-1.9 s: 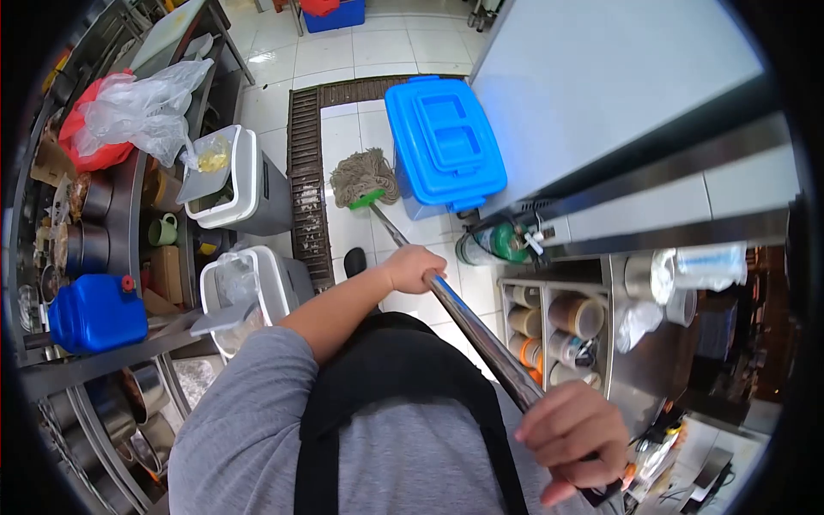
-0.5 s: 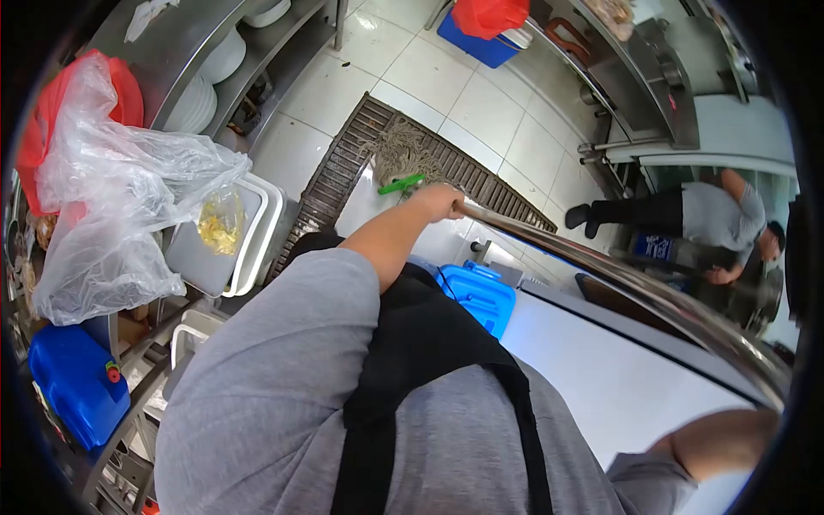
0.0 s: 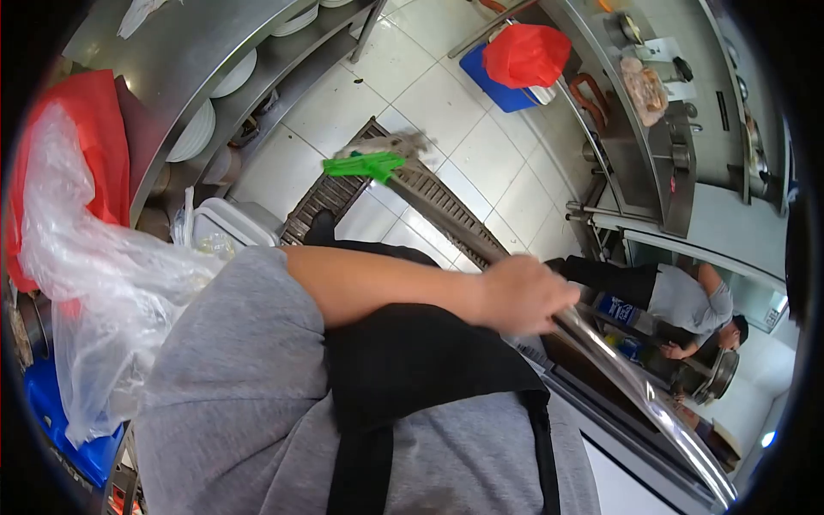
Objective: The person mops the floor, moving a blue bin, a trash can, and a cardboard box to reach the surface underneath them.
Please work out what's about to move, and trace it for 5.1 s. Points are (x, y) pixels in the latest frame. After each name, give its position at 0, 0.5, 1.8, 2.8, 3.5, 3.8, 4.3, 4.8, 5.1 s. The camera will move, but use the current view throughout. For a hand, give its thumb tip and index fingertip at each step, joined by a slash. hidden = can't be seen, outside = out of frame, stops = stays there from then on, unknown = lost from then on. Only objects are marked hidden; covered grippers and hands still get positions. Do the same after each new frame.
string mop with metal handle and green clamp: (474, 239) (462, 117) (524, 42) (488, 29) (470, 62) (459, 71) (547, 14) outside outside

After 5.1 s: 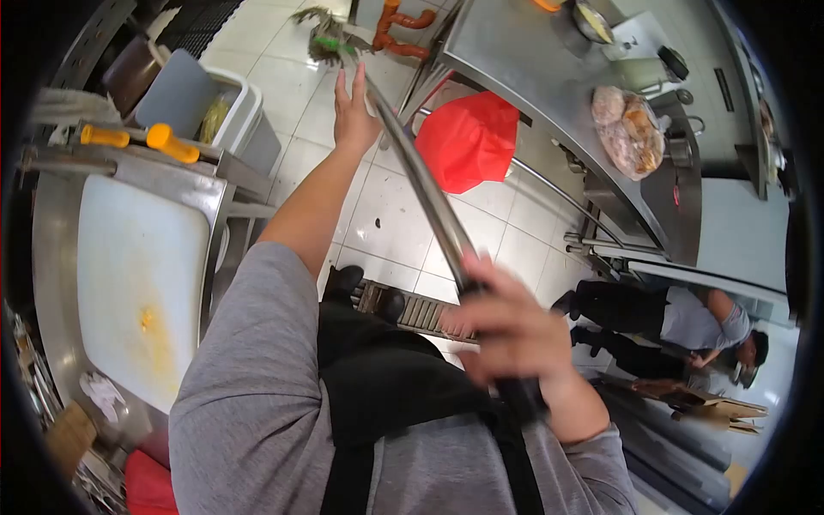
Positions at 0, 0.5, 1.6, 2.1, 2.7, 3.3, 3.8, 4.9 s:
string mop with metal handle and green clamp: (384, 113) (497, 336) (583, 399) (527, 398) (462, 316) (550, 391) (564, 411) (571, 374)
left hand: (388, 106)/(370, 79) (442, 312)/(446, 305) (549, 374)/(551, 369) (486, 364)/(481, 359) (405, 230)/(395, 227) (511, 348)/(509, 344) (525, 391)/(529, 385) (548, 358)/(552, 365)
right hand: (458, 345)/(476, 352) (639, 467)/(650, 454) outside outside (539, 444)/(557, 434) outside outside (557, 449)/(561, 449)

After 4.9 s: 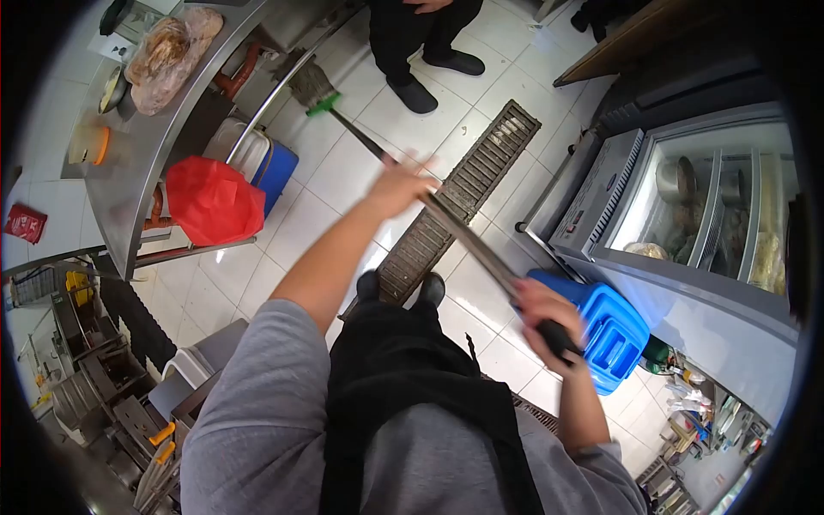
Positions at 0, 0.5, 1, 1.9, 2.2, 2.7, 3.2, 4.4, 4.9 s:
string mop with metal handle and green clamp: (418, 191) (402, 182) (322, 108) (382, 89) (387, 126) (289, 377) (250, 356) (334, 347) (268, 401)
left hand: (420, 194)/(437, 187) (425, 229)/(423, 215) (327, 120)/(322, 105) (389, 91)/(390, 77) (385, 128)/(394, 115) (358, 349)/(348, 343) (273, 341)/(267, 336) (385, 318)/(376, 295) (336, 377)/(323, 361)
right hand: (523, 325)/(527, 322) (675, 499)/(679, 473) (345, 149)/(361, 143) (356, 168)/(370, 167) (385, 222)/(393, 227) outside (330, 411)/(325, 402) outside unknown

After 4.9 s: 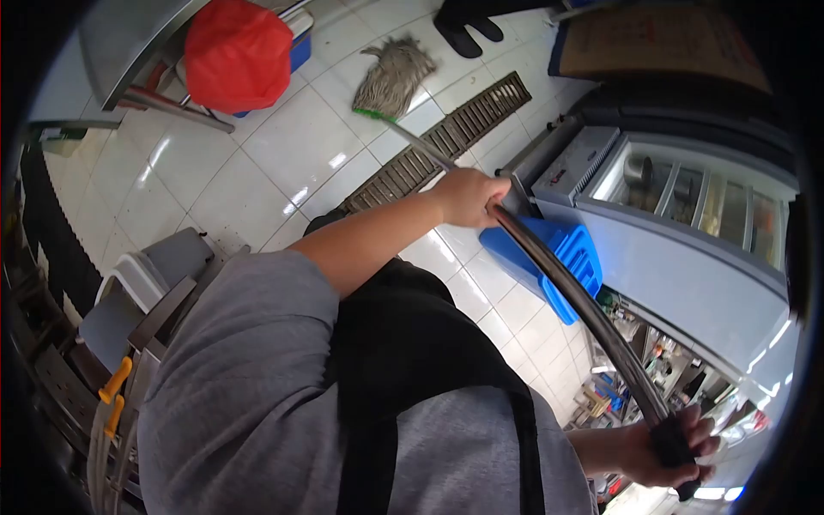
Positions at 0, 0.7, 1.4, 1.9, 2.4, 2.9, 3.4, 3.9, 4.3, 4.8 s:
string mop with metal handle and green clamp: (500, 214) (342, 205) (662, 224) (712, 221) (722, 109) (650, 74) (623, 41) (638, 69) (670, 107) (677, 120)
left hand: (496, 218)/(491, 197) (326, 207)/(315, 199) (576, 231)/(574, 212) (689, 225)/(689, 207) (696, 108)/(694, 96) (629, 80)/(634, 80) (604, 39)/(611, 37) (611, 70)/(618, 72) (649, 118)/(654, 116) (668, 132)/(663, 119)
right hand: (689, 480)/(697, 468) (584, 223)/(584, 221) (775, 374)/(773, 374) unknown

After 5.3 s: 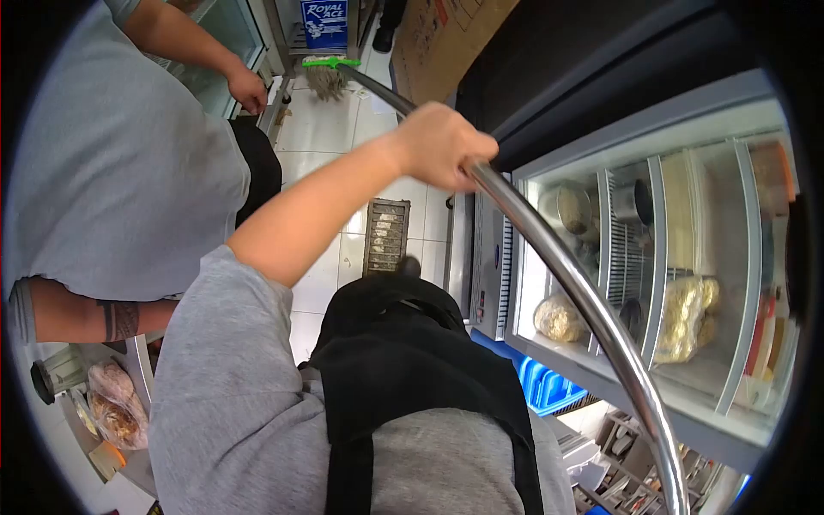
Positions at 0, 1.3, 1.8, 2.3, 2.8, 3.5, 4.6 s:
string mop with metal handle and green clamp: hidden (344, 57) (282, 186) (282, 266) (338, 104) (376, 52) (373, 57)

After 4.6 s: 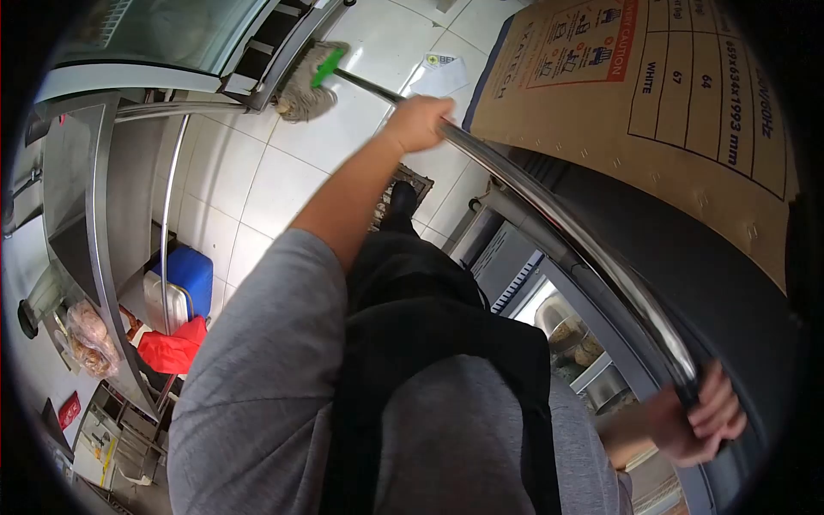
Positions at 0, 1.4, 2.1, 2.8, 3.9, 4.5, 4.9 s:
string mop with metal handle and green clamp: (457, 136) (206, 365) (239, 399) (480, 156) (266, 441) (282, 386) (336, 356)
left hand: (448, 125)/(443, 119) (239, 291)/(236, 293) (276, 309)/(268, 316) (513, 97)/(493, 93) (303, 385)/(295, 380) (279, 363)/(277, 363) (355, 282)/(345, 278)
right hand: (717, 432)/(709, 438) outside outside unknown

